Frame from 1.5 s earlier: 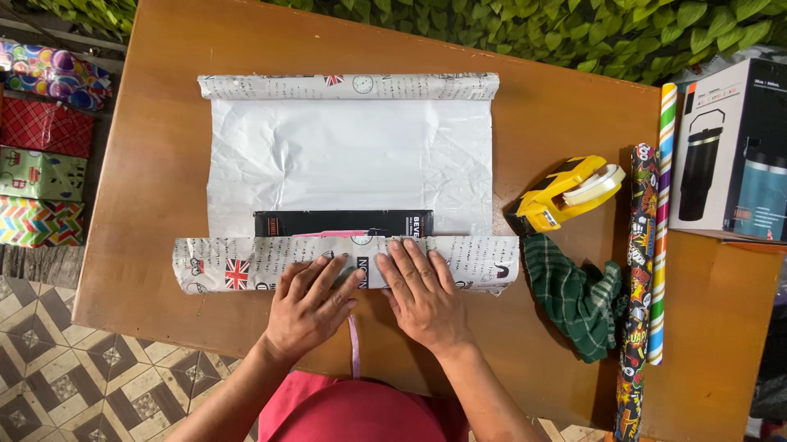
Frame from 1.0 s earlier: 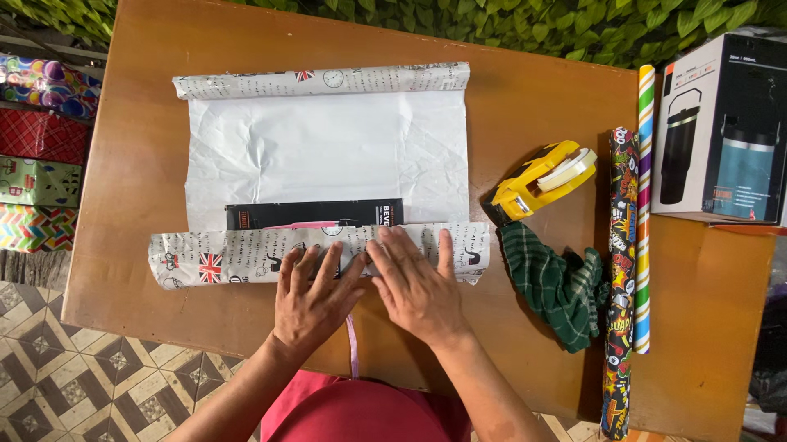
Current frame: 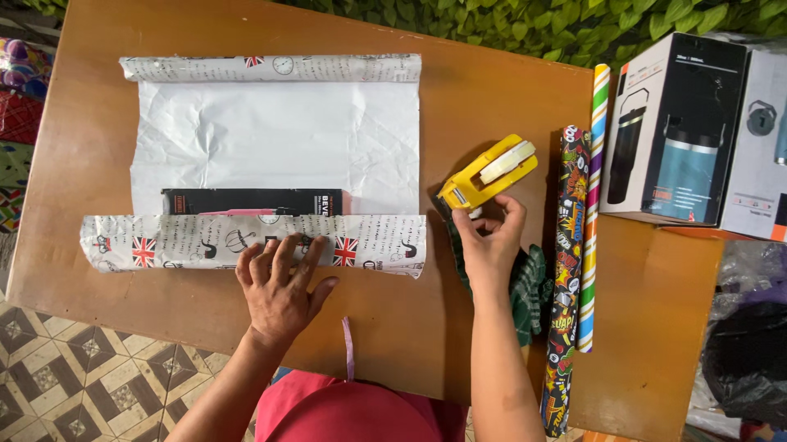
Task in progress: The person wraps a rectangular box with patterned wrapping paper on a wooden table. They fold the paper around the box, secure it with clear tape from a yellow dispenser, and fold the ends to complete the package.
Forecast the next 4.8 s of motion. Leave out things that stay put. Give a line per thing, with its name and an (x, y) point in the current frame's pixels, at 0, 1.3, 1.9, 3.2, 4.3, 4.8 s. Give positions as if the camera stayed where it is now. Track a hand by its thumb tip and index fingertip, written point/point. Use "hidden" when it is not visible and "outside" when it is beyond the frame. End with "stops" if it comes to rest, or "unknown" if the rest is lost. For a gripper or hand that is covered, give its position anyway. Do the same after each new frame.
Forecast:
London-print wrapping paper sheet: (273, 163) (269, 155) (265, 153) (264, 146) (258, 148) (251, 152)
long black and pink box: (253, 205) (250, 196) (247, 198) (248, 193) (244, 192) (241, 195)
right hand: (458, 213)/(493, 197) (475, 208)/(472, 214) (460, 220)/(486, 216) (477, 212)/(466, 209) (456, 204)/(455, 202) (454, 212)/(450, 217)

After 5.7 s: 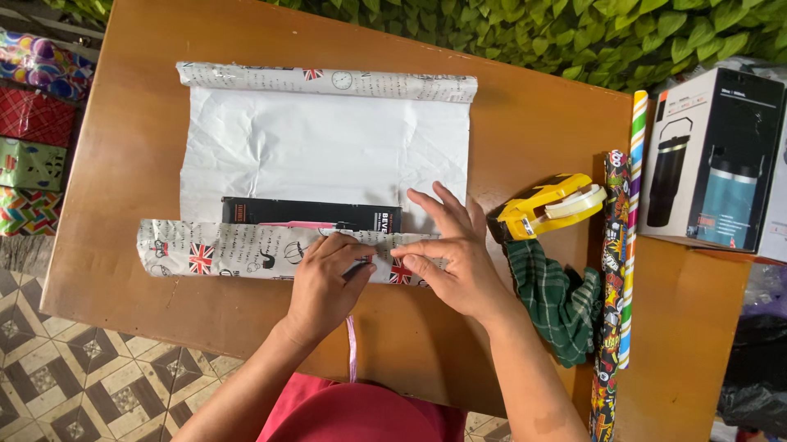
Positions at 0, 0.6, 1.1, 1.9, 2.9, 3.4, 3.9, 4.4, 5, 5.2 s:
long black and pink box: (311, 217) (309, 217) (309, 217) (309, 217) (304, 215) (303, 216) (307, 216) (304, 221) (296, 223) (296, 223)
yellow tape dispenser: (548, 206) (548, 206) (548, 206) (548, 206) (548, 206) (548, 206) (548, 206) (548, 206) (537, 225) (535, 223)
piece of clear tape: (382, 253) (380, 259) (370, 271) (381, 254) (380, 237) (380, 236) (381, 231) hidden hidden hidden
left hand: (369, 267)/(372, 249) (376, 279)/(371, 276) (375, 275)/(375, 267) (371, 274)/(366, 242) (373, 271)/(375, 252) (371, 273)/(380, 243) (371, 272)/(380, 243) (373, 289)/(384, 268) (501, 356)/(503, 321) (506, 306)/(494, 263)
right hand: (400, 263)/(394, 258) (392, 259)/(377, 244) (382, 281)/(367, 276) (385, 249)/(401, 245) (386, 232)/(393, 229) (383, 231)/(392, 219) (381, 235)/(398, 207) (528, 230)/(531, 229) (531, 281)/(542, 255) (550, 258)/(539, 252)

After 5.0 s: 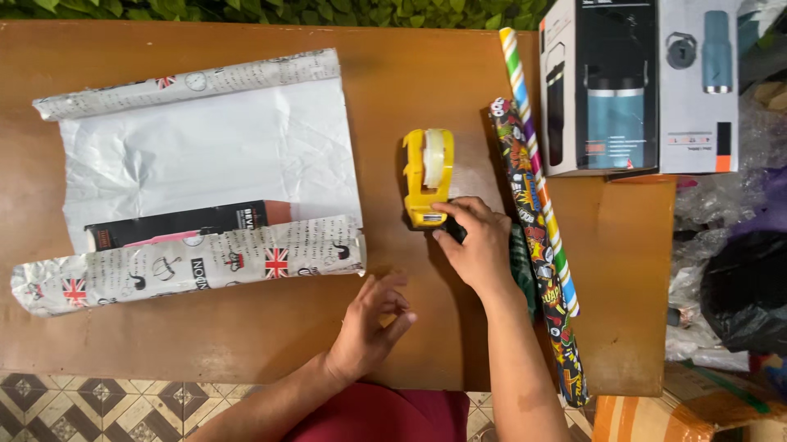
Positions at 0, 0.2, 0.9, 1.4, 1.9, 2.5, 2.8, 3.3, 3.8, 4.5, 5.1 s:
yellow tape dispenser: (428, 177) (424, 175) (430, 170) (427, 172) (406, 171) stops
piece of clear tape: hidden hidden hidden (426, 226) (381, 311) (233, 331) (150, 325) (46, 297) (69, 258) (77, 254) (78, 252)
left hand: (411, 315)/(407, 280) (417, 265)/(397, 224) (423, 227)/(424, 206) (418, 228)/(417, 199) (381, 312)/(384, 300) (227, 327)/(235, 330) (174, 325)/(178, 322) (41, 261)/(40, 231) (79, 266)/(77, 261) stops
right hand: (435, 235)/(437, 206) (444, 207)/(436, 203) (430, 226)/(431, 227) (432, 228)/(435, 228) (389, 311)/(378, 301) (229, 319)/(233, 283) (126, 324)/(132, 306) (46, 293)/(58, 287) (55, 265)/(68, 258) (64, 262)/(78, 259) (76, 255)/(82, 250)

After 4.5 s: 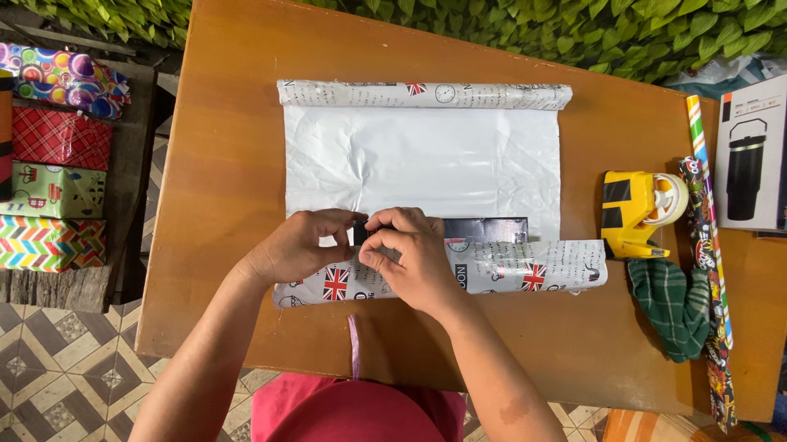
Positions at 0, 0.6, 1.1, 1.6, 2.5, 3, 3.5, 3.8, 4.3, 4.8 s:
left hand: (353, 257)/(339, 257) (352, 258)/(339, 256) (350, 257)/(340, 256) (350, 258)/(341, 256) (423, 268)/(429, 242) (420, 242)/(420, 216) (440, 224)/(402, 219) (435, 232)/(394, 214) (440, 235)/(421, 214) (617, 325)/(618, 292)
right hand: (360, 258)/(369, 256) (354, 250)/(364, 246) (354, 257)/(365, 217) (362, 226)/(371, 223) (421, 305)/(435, 263) (452, 273)/(467, 237) (451, 309)/(453, 226) (439, 325)/(456, 233) (464, 282)/(484, 236) (644, 246)/(635, 240)

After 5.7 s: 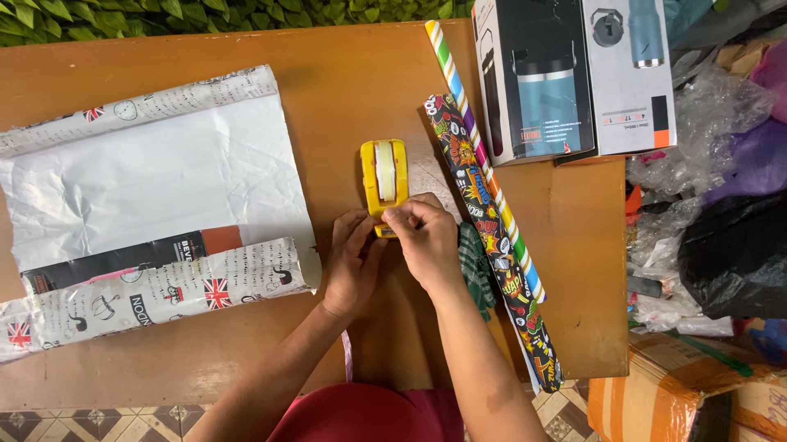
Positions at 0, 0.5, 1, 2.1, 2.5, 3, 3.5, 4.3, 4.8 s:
piece of clear tape: hidden (385, 239) (383, 239) (304, 345) (239, 347) (80, 352) (97, 281) (111, 276) (126, 269)
left hand: (380, 243)/(376, 217) (379, 242)/(377, 220) (373, 242)/(372, 220) (293, 358)/(292, 365) (244, 353)/(247, 352) (100, 307)/(75, 247) (108, 302)/(92, 248) stops
right hand: (387, 212)/(390, 216) (384, 244)/(382, 241) (389, 245)/(388, 246) (329, 303)/(323, 276) (224, 346)/(231, 332) (86, 343)/(96, 330) (102, 286)/(108, 277) (116, 292)/(114, 264) (119, 264)/(132, 252)

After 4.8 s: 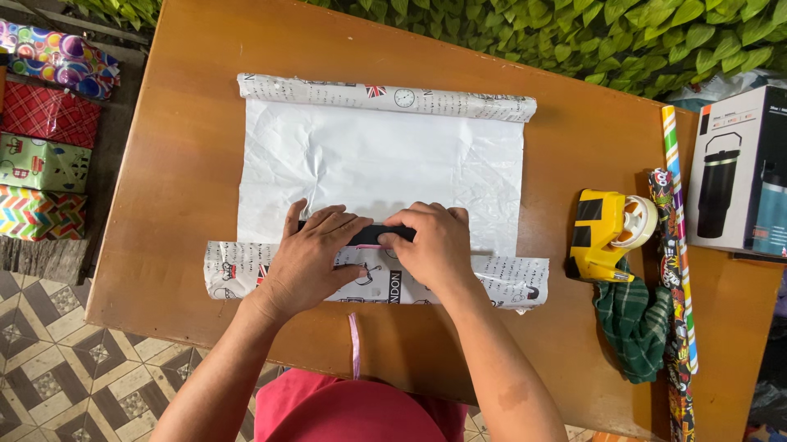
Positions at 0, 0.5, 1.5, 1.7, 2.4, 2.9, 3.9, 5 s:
London-print wrapping paper sheet: (380, 192) (384, 191) (388, 200) (386, 199) (381, 193) (384, 199) (377, 211) (392, 225)
left hand: (362, 275)/(364, 221) (362, 273)/(367, 219) (363, 273)/(369, 220) (365, 274)/(369, 221) (343, 224)/(340, 218) (347, 228)/(344, 195) (351, 209)/(343, 209) (382, 197)/(384, 169)
right hand: (380, 239)/(389, 231) (373, 249)/(392, 234) (397, 304)/(427, 255) (405, 303)/(434, 254) (370, 320)/(362, 248) (381, 300)/(371, 241) (379, 256)/(378, 216) (382, 308)/(384, 236)

